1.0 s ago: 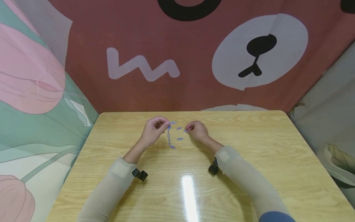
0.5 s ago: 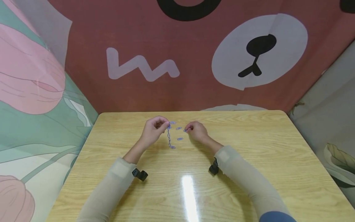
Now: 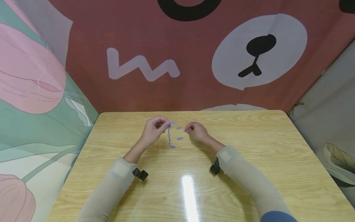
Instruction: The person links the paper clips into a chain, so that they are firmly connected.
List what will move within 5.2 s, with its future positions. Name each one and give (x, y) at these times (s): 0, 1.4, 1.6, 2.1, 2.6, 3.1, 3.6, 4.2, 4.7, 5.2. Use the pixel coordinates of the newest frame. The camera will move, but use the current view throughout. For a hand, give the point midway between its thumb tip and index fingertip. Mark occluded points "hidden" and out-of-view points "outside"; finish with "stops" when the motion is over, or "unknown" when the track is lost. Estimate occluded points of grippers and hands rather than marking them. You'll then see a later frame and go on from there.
blue paper clip: (185, 131) (190, 122) (189, 121) (179, 120) (176, 121) (178, 121) (178, 121) (178, 120) (177, 120) (176, 121)
right hand: (188, 131) (193, 122) (191, 121) (182, 120) (178, 120) (180, 120) (182, 120) (181, 119) (180, 119) (178, 121)

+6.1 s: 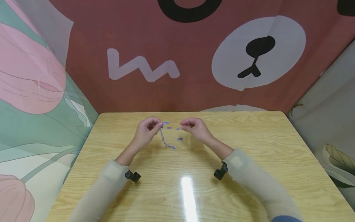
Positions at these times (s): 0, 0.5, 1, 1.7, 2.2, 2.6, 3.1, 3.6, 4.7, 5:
blue paper clip: (180, 139) (180, 139) (180, 139) (180, 139) (179, 139) (179, 138) (179, 131) (178, 126) (169, 124) (170, 124)
right hand: (182, 126) (184, 135) (183, 138) (181, 139) (180, 139) (180, 138) (180, 131) (179, 126) (170, 123) (172, 123)

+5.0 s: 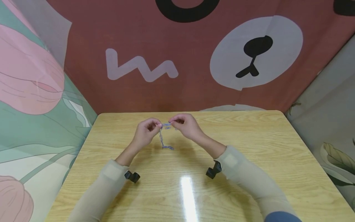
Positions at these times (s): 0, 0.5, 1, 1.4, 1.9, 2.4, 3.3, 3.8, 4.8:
blue paper clip chain: (162, 141) (161, 141) (163, 140) (170, 139) (167, 139) (165, 140) (160, 141) (158, 141) (157, 143)
blue paper clip: (168, 124) (169, 123) (168, 123) (168, 123) (167, 123) (166, 124) (160, 124) (158, 125) (157, 124)
left hand: (162, 126) (162, 127) (165, 130) (165, 128) (166, 125) (165, 126) (158, 127) (155, 127) (154, 127)
right hand: (171, 123) (172, 121) (171, 122) (170, 122) (169, 123) (168, 124) (176, 120) (182, 122) (180, 127)

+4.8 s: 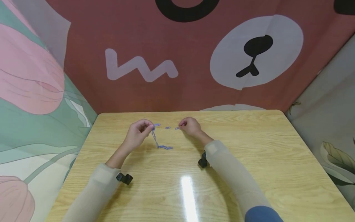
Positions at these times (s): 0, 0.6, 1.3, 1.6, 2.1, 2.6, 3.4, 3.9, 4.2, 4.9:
blue paper clip: (177, 128) (177, 128) (178, 128) (179, 128) (181, 127) (179, 124) (164, 122) (161, 123) stops
right hand: (181, 127) (180, 128) (180, 129) (182, 127) (182, 126) (181, 123) (167, 122) (164, 122) stops

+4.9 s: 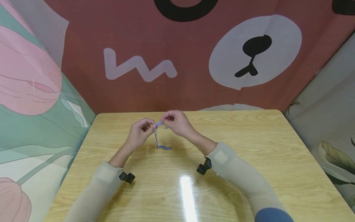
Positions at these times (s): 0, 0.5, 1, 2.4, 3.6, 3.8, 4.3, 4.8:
blue paper clip: (160, 123) (161, 124) (161, 123) (159, 122) (155, 123) stops
right hand: (162, 121) (163, 122) (163, 122) (162, 121) (167, 120) (170, 122) (171, 125) (169, 126)

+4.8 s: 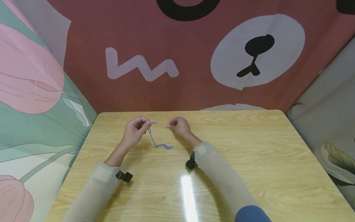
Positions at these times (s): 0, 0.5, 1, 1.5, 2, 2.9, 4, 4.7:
blue paper clip: (168, 127) (167, 127) (166, 127) (166, 127) (170, 126) (164, 121) (158, 122) (160, 123)
right hand: (171, 126) (169, 126) (169, 127) (168, 127) (171, 125) (166, 121) (160, 121) (162, 122)

